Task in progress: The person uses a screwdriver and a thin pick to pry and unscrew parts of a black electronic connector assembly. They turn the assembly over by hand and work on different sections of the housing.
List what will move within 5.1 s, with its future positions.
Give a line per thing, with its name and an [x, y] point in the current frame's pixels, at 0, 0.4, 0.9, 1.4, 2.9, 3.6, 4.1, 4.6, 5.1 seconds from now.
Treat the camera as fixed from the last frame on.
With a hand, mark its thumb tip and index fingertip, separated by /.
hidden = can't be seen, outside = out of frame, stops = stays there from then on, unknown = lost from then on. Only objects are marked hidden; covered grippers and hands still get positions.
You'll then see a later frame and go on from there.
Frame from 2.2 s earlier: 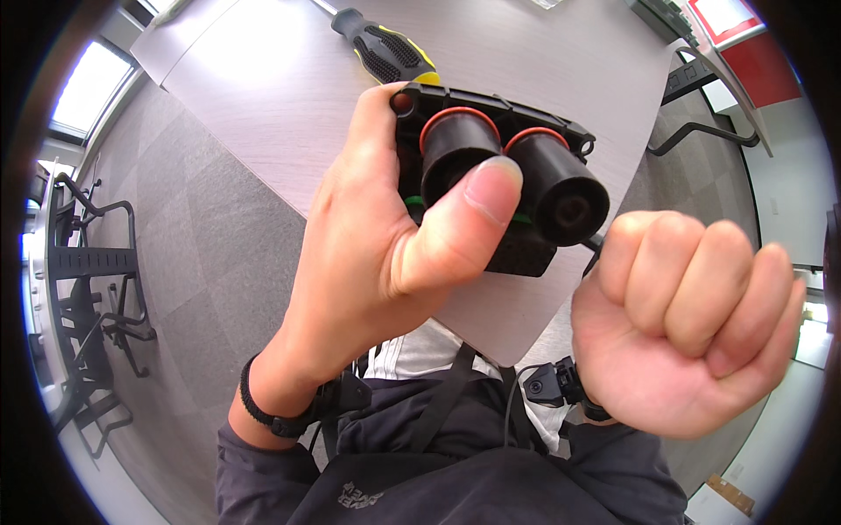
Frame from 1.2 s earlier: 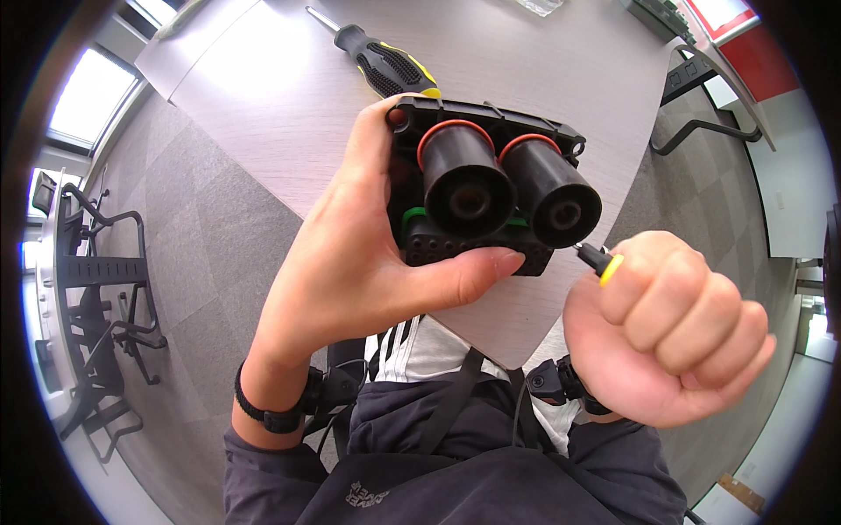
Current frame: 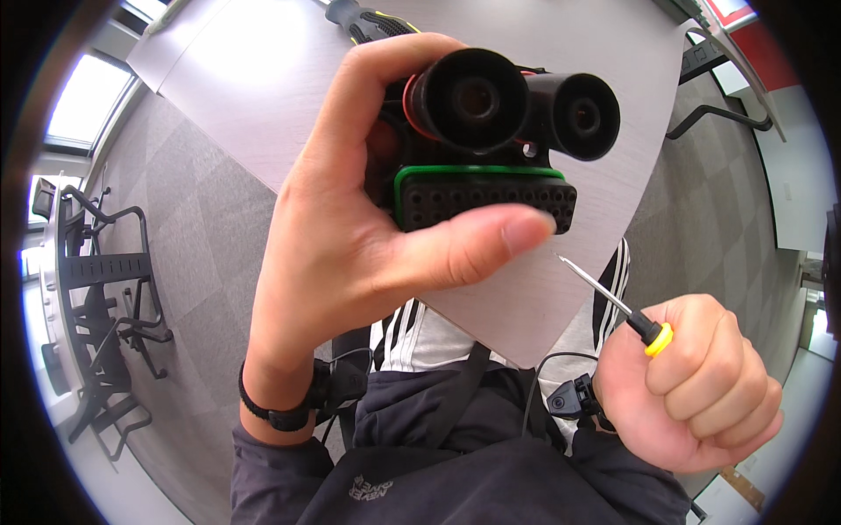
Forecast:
black connector assembly with green seal: [486, 142] [489, 141] [497, 144] [514, 174] [517, 141] [513, 143] [508, 141] [510, 124] [505, 116]
small yellow flathead screwdriver: [644, 328] [649, 319] [578, 354] [563, 361] [622, 308] [577, 329] [562, 314] [566, 298] [619, 285]
left hand: [552, 262]/[455, 35] [530, 240]/[445, 55] [517, 214]/[418, 57] [487, 128]/[453, 75] [561, 107]/[488, 77] [502, 54]/[507, 88] [510, 95]/[473, 86] [521, 79]/[483, 80] [522, 63]/[480, 68]
right hand: [770, 406]/[703, 430] [773, 397]/[707, 415] [606, 522]/[588, 450] [530, 521]/[547, 459] [657, 486]/[644, 434] [521, 472]/[583, 447] [507, 447]/[556, 432] [520, 440]/[571, 417] [655, 488]/[649, 426]

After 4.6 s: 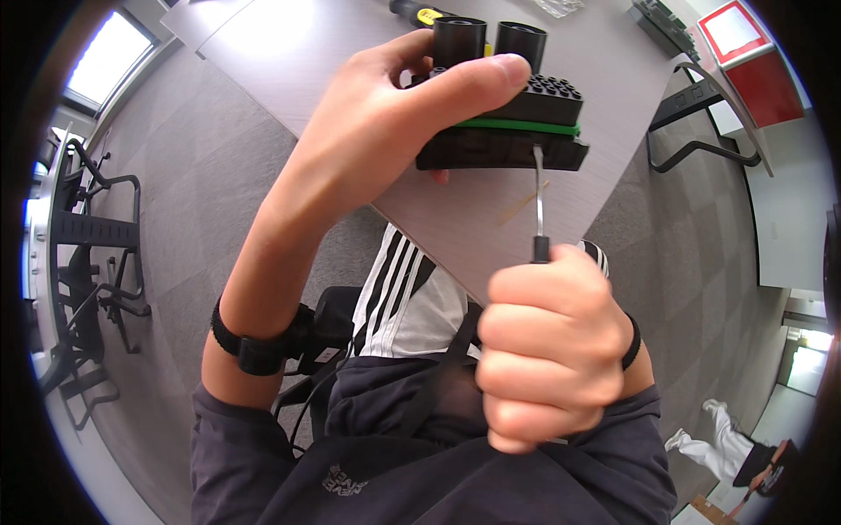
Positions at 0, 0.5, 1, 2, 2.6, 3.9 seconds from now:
black connector assembly with green seal: [502, 108] [498, 101] [474, 109] [536, 320] [537, 352] [564, 396]
small yellow flathead screwdriver: [541, 249] [584, 210] [699, 236] [639, 321] [628, 366] hidden
left hand: [513, 66]/[484, 76] [514, 54]/[482, 66] [376, 56]/[516, 110] [501, 346]/[477, 226] [470, 367]/[480, 260] [516, 470]/[540, 319]
right hand: [497, 385]/[547, 372] [646, 399]/[627, 364] unknown

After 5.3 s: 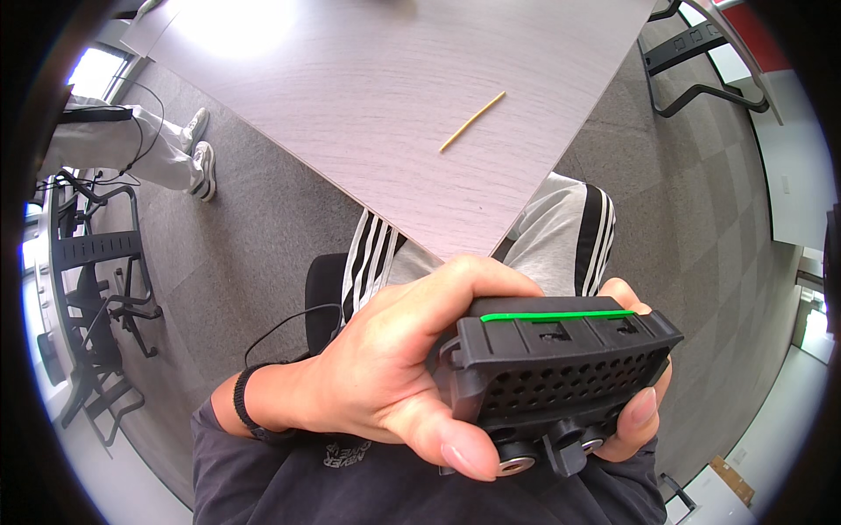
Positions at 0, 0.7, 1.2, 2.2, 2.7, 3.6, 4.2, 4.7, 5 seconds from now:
black connector assembly with green seal: [559, 375] [647, 325] [541, 225] [444, 35] [492, 69] [478, 79] [400, 76] [420, 62] [415, 61]
small yellow flathead screwdriver: hidden hidden [734, 342] [681, 278] [679, 326] [661, 276] [644, 293] [673, 251] [674, 155]
left hand: [507, 463]/[526, 302] [643, 512]/[602, 242] [549, 389]/[519, 132] [506, 176]/outside [568, 264]/outside [542, 166]/outside [484, 179]/outside [501, 185]/outside [501, 165]/outside
right hand: [632, 393]/[586, 348] [712, 353]/[656, 307] unknown

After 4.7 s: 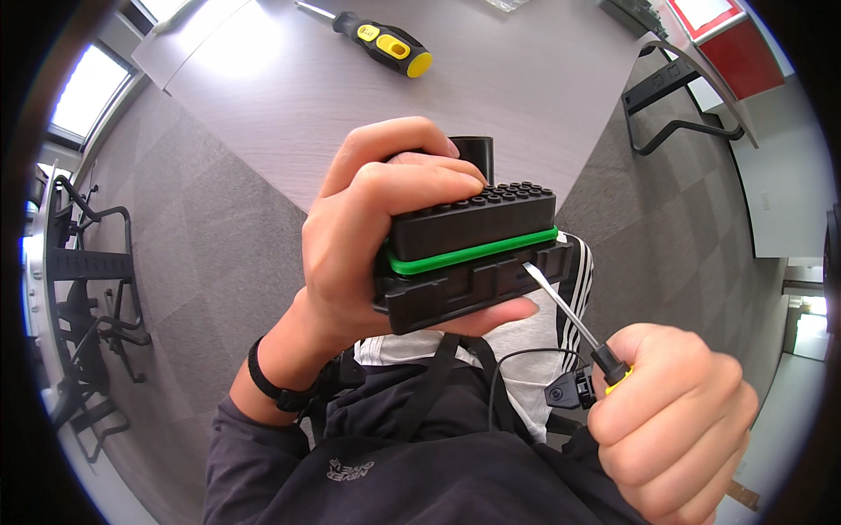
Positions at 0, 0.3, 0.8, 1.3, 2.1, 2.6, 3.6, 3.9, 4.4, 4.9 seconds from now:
black connector assembly with green seal: [473, 239] [469, 235] [494, 216] [502, 216] [483, 216] [478, 203] [497, 212] [494, 209] [493, 217] [490, 209]
small yellow flathead screwdriver: [608, 364] [607, 335] [594, 332] [631, 283] [619, 291] [634, 264] [618, 303] [624, 278] [627, 285] [636, 243]
left hand: [516, 311]/[462, 174] [516, 295]/[471, 181] [528, 254]/[493, 162] [537, 244]/[510, 173] [524, 235]/[486, 165] [504, 241]/[484, 160] [533, 240]/[504, 170] [532, 243]/[500, 164] [525, 256]/[502, 164] [517, 249]/[491, 160]
right hand: [651, 499]/[663, 458] [656, 506]/[673, 456] [645, 461]/[648, 428] [785, 396]/[716, 389] [771, 354]/[711, 359] [816, 243]/[747, 324] [727, 423]/[676, 394] [723, 373]/[703, 363] [721, 398]/[702, 379] [800, 277]/[758, 314]

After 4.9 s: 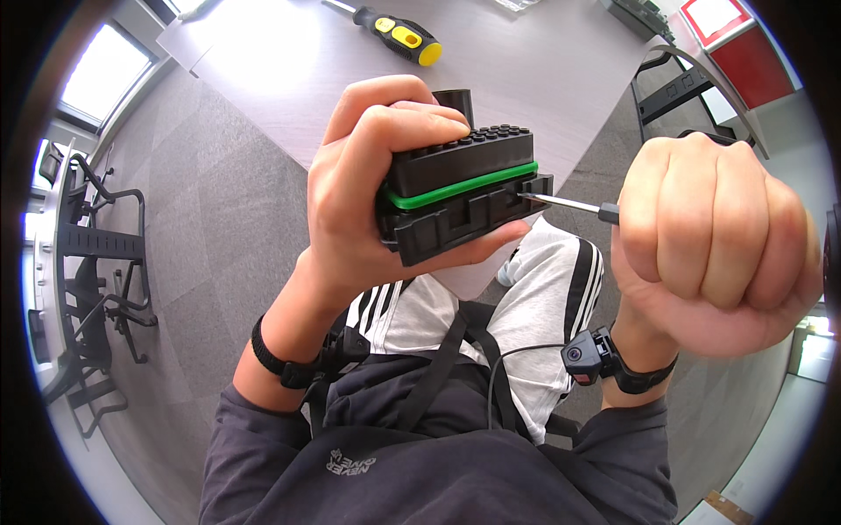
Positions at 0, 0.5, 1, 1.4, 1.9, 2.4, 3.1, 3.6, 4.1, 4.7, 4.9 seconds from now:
black connector assembly with green seal: [467, 184] [460, 184] [470, 192] [461, 186] [462, 186] [456, 179] [458, 169] [460, 168] [531, 261] [499, 199] [471, 175]
small yellow flathead screwdriver: [607, 213] [603, 207] [586, 268] [595, 220] [582, 231] [570, 231] [579, 206] [706, 293] [720, 291] [693, 253] [685, 237]
left hand: [497, 228]/[461, 133] [495, 223]/[456, 129] [501, 229]/[472, 138] [493, 221]/[467, 132] [501, 213]/[464, 139] [487, 220]/[451, 129] [489, 207]/[456, 118] [309, 66]/[487, 95] [393, 132]/[528, 164] [362, 101]/[511, 146] [354, 84]/[495, 141]
right hand: [793, 239]/[750, 296] [788, 216]/[756, 280] [689, 397]/[667, 385] [793, 235]/[739, 299] [795, 324]/[714, 341] [773, 333]/[698, 351] [798, 223]/[731, 301] [819, 349]/[763, 379] [787, 283]/[767, 296] [745, 222]/[720, 257] [740, 193]/[721, 235]

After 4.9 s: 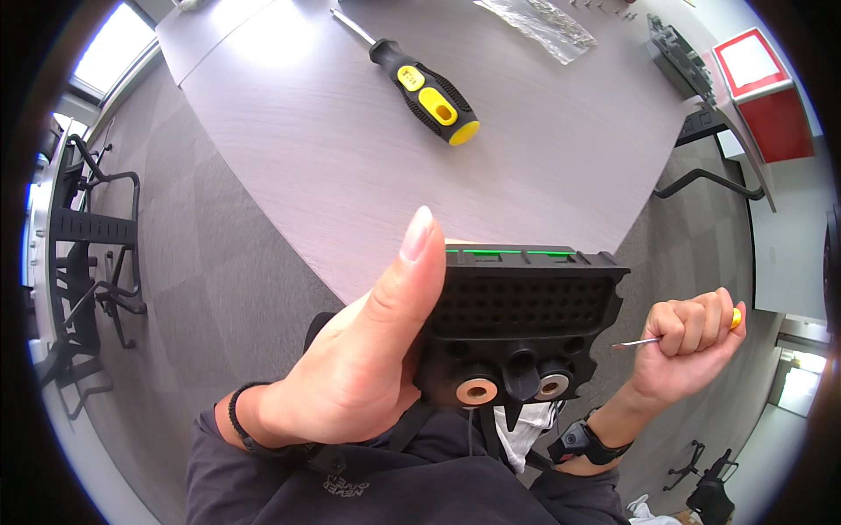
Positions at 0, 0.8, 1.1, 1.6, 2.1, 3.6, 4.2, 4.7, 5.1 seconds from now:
black connector assembly with green seal: [515, 325] [473, 318] [450, 313] [482, 346] [511, 380] [468, 359] [471, 366] [470, 386] [476, 388]
small yellow flathead screwdriver: [683, 332] [677, 303] [673, 292] [605, 362] [632, 350] [710, 292] [612, 229] [607, 240] [620, 247]
left hand: [400, 202]/[537, 259] [296, 218]/[464, 218] [281, 227]/[423, 226] [329, 207]/[469, 225] [418, 336]/[505, 289] [383, 291]/[459, 260] [407, 321]/[474, 272] [366, 324]/[467, 281] [396, 344]/[470, 289]
right hand: [744, 302]/[716, 338] [744, 259]/[709, 311] [741, 236]/[721, 293] [586, 431]/[572, 247] [571, 341]/[553, 291] [809, 207]/[791, 257] [737, 127]/[715, 172] [751, 146]/[729, 201] [751, 156]/[729, 217]

